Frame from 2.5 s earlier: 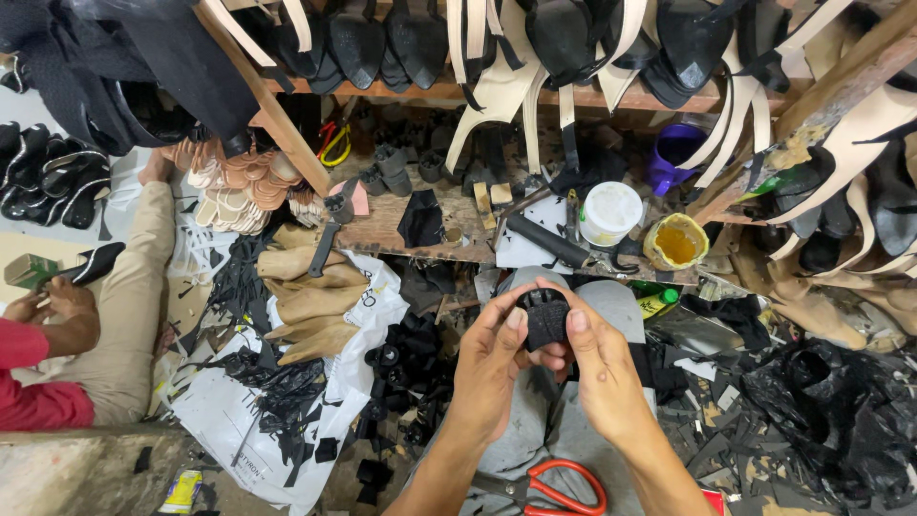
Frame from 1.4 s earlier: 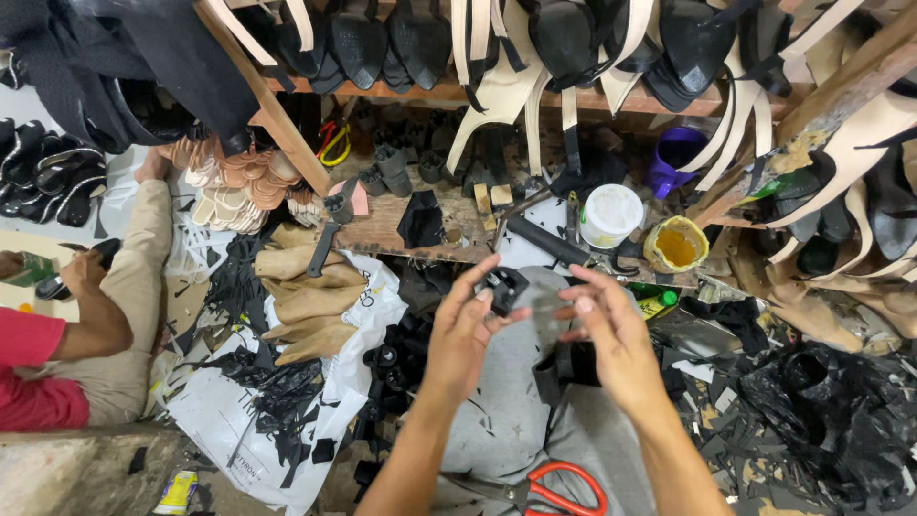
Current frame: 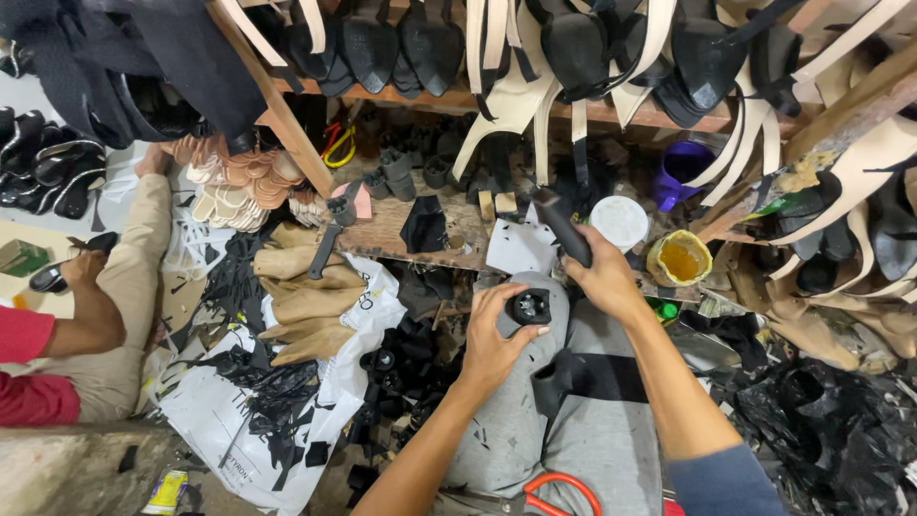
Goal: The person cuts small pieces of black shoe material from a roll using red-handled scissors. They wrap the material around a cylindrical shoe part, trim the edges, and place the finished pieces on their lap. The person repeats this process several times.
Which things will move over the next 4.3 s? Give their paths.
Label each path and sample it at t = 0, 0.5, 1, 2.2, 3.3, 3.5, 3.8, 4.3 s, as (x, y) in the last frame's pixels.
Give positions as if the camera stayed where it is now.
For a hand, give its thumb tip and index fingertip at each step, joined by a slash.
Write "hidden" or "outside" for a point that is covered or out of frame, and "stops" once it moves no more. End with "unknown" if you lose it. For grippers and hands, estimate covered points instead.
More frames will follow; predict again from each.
black-handled hammer: (565, 229) (638, 345) (581, 327) (594, 352) (581, 331) (589, 337) (588, 351) (585, 349)
right hand: (559, 257)/(571, 219) (598, 345)/(610, 327) (572, 340)/(589, 333) (571, 361)/(591, 337) (567, 343)/(585, 329) (566, 337)/(584, 321) (565, 351)/(579, 330) (570, 365)/(588, 352)

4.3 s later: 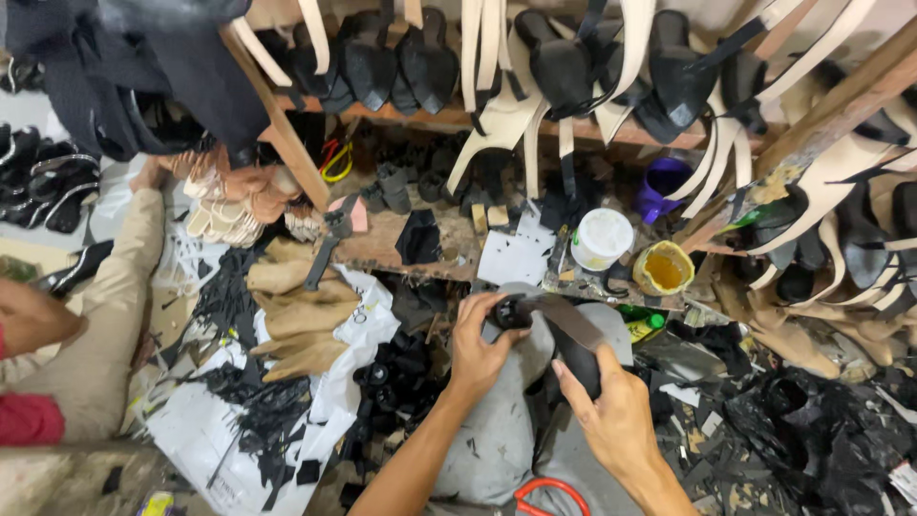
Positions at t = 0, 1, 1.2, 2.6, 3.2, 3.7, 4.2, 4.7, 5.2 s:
black-handled hammer: (576, 354) (584, 358) (571, 347) (576, 352) (582, 347) (580, 345) (627, 379) (571, 349) (573, 359)
right hand: (562, 370)/(579, 357) (562, 368)/(577, 355) (558, 373)/(573, 367) (557, 364)/(574, 341) (565, 365)/(580, 349) (566, 354)/(585, 351) (587, 378)/(594, 367) (548, 360)/(569, 339) (560, 371)/(573, 355)

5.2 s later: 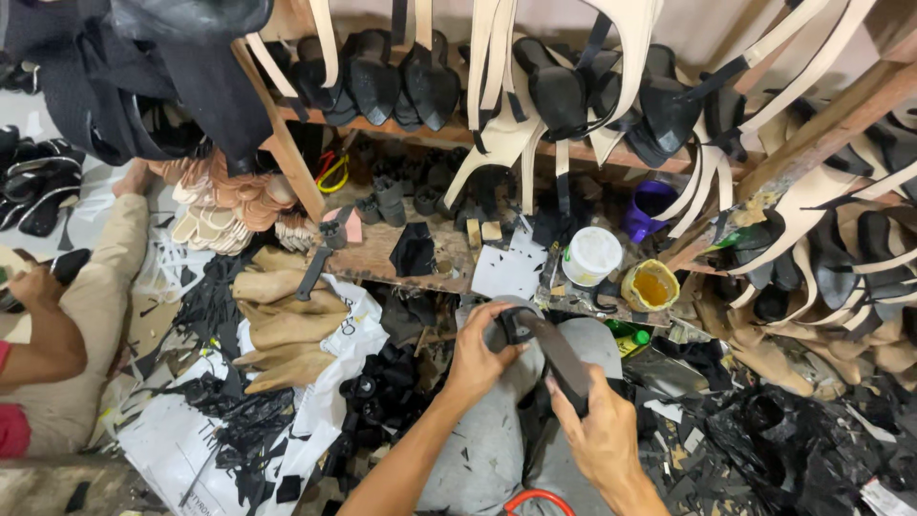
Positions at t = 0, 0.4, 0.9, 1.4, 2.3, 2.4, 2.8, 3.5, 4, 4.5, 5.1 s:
black wrapped heel block: (514, 325) (479, 326) (453, 367) (503, 351) (533, 357) (525, 358) (341, 394) hidden hidden hidden hidden
black-handled hammer: (566, 373) (584, 304) (520, 264) (528, 278) stops
black material strip: (537, 411) (537, 411) (537, 411) (537, 411) (537, 411) (537, 411) (537, 411) (537, 411) (537, 411) (584, 339) (576, 301)
left hand: (525, 349)/(512, 309) (498, 344)/(480, 303) (436, 358)/(450, 338) (479, 343)/(506, 324) (535, 392)/(513, 323) (527, 388)/(511, 327) (361, 379)/(335, 361) (457, 394)/(455, 376) (543, 403)/(538, 397) (516, 410)/(524, 381) (490, 339)/(504, 347)
right hand: (553, 384)/(565, 369) (567, 324)/(581, 326) (520, 278)/(526, 253) (517, 384)/(522, 326) (542, 392)/(554, 335) (543, 394)/(551, 336) (579, 406)/(573, 384) (589, 412)/(582, 401) (597, 425)/(593, 415) (572, 366)/(574, 358) (500, 496)/(488, 458)

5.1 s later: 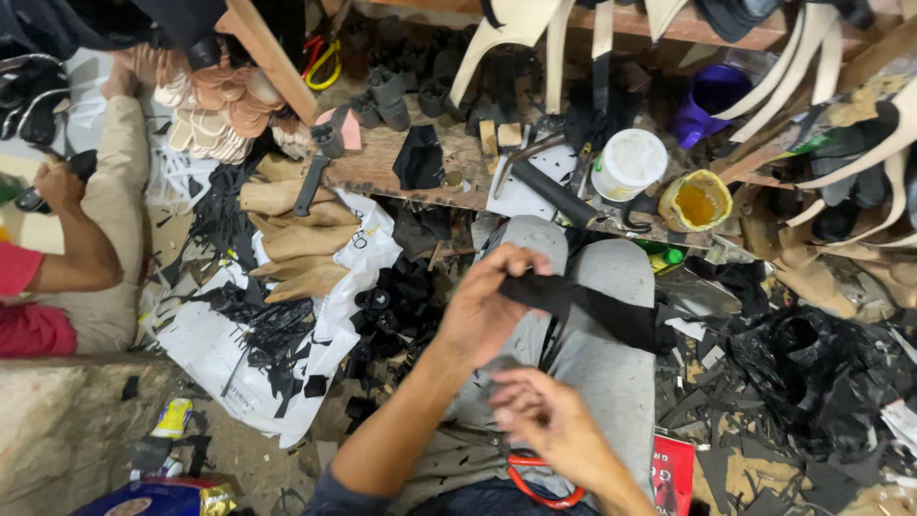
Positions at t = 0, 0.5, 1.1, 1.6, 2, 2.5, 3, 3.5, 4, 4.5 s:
black material strip: (585, 305) (588, 331) (558, 314) (574, 315) (549, 318) (594, 318) (611, 323) (635, 279) (629, 309) (623, 305)
gray heel block: (328, 139) (328, 139) (328, 139) (328, 139) (328, 139) (328, 139) (324, 130) (500, 257) (535, 275) (532, 276)
left hand: (496, 268)/(513, 275) (542, 264)/(573, 308) (531, 323)/(535, 280) (542, 317)/(545, 282) (517, 334)/(519, 290) (335, 123)/(280, 91) (334, 101)/(293, 97) (470, 248)/(502, 230) (512, 280)/(541, 243) (519, 284)/(536, 251)
right hand: (504, 417)/(495, 380) (469, 400)/(457, 351) (581, 310)/(580, 264) (507, 358)/(509, 332) (558, 356)/(514, 315) (593, 317)/(601, 283) (602, 329)/(605, 318) (616, 287)/(625, 263) (594, 300)/(606, 278) (592, 294)/(603, 268)

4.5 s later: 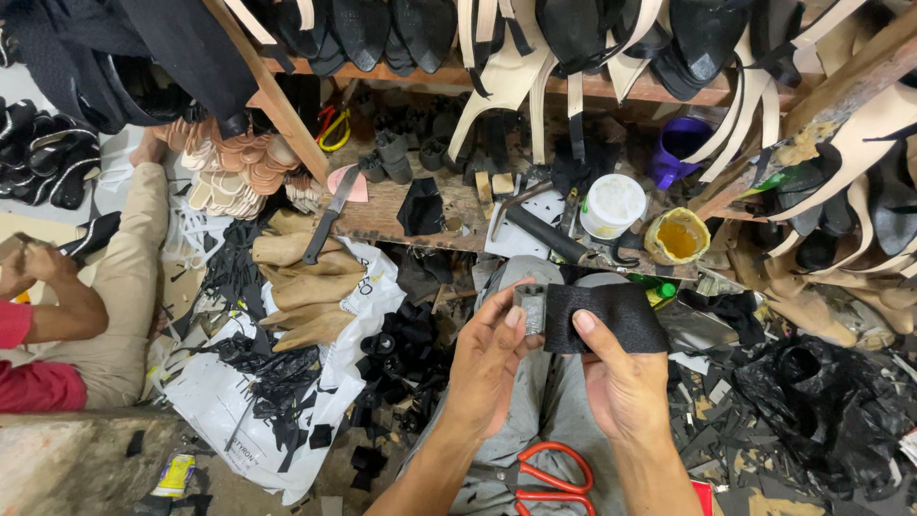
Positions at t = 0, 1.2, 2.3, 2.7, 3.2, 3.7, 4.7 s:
black material strip: (605, 318) (599, 321) (604, 302) (608, 306) (611, 308) (598, 304) (632, 340)
gray heel block: (530, 308) (524, 310) (523, 289) (525, 296) (520, 304) (526, 303) (543, 327)
left hand: (517, 313)/(531, 283) (531, 326)/(526, 284) (543, 302)/(532, 254) (543, 308)/(526, 256) (528, 313)/(540, 291) (553, 323)/(551, 289) (561, 375)/(550, 295)
right hand: (585, 320)/(593, 297) (568, 321)/(592, 299) (572, 304)/(585, 297) (577, 307)/(590, 288) (598, 299)/(611, 292) (567, 299)/(575, 290) (625, 324)/(646, 313)

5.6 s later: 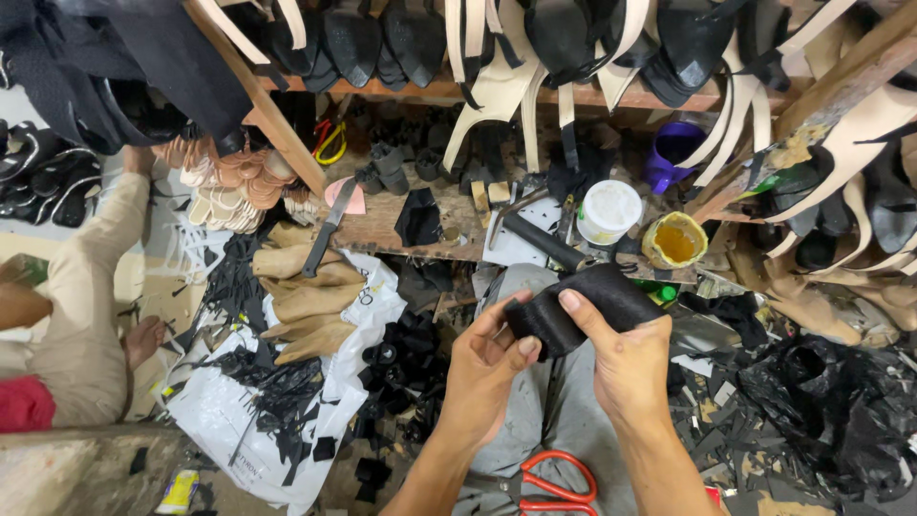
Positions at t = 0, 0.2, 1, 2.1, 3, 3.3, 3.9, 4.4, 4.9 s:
black material strip: (585, 308) (591, 313) (611, 351) (627, 359) (611, 363) (637, 384) (599, 363) (598, 349) (599, 350)
gray heel block: (523, 318) (527, 313) (538, 352) (539, 350) (536, 341) (548, 344) (530, 343) (534, 336) (534, 335)
left hand: (536, 342)/(527, 293) (534, 339)/(530, 295) (551, 398)/(541, 311) (558, 403)/(533, 307) (570, 379)/(526, 287) (558, 373)/(527, 296) (525, 333)/(532, 300) (536, 337)/(529, 289) (539, 344)/(525, 285)
right hand: (567, 303)/(577, 287) (572, 305)/(583, 299) (575, 357)/(595, 335) (603, 347)/(622, 333) (566, 353)/(583, 334) (594, 359)/(618, 335) (563, 344)/(570, 338) (565, 332)/(569, 322) (566, 332)/(570, 319)

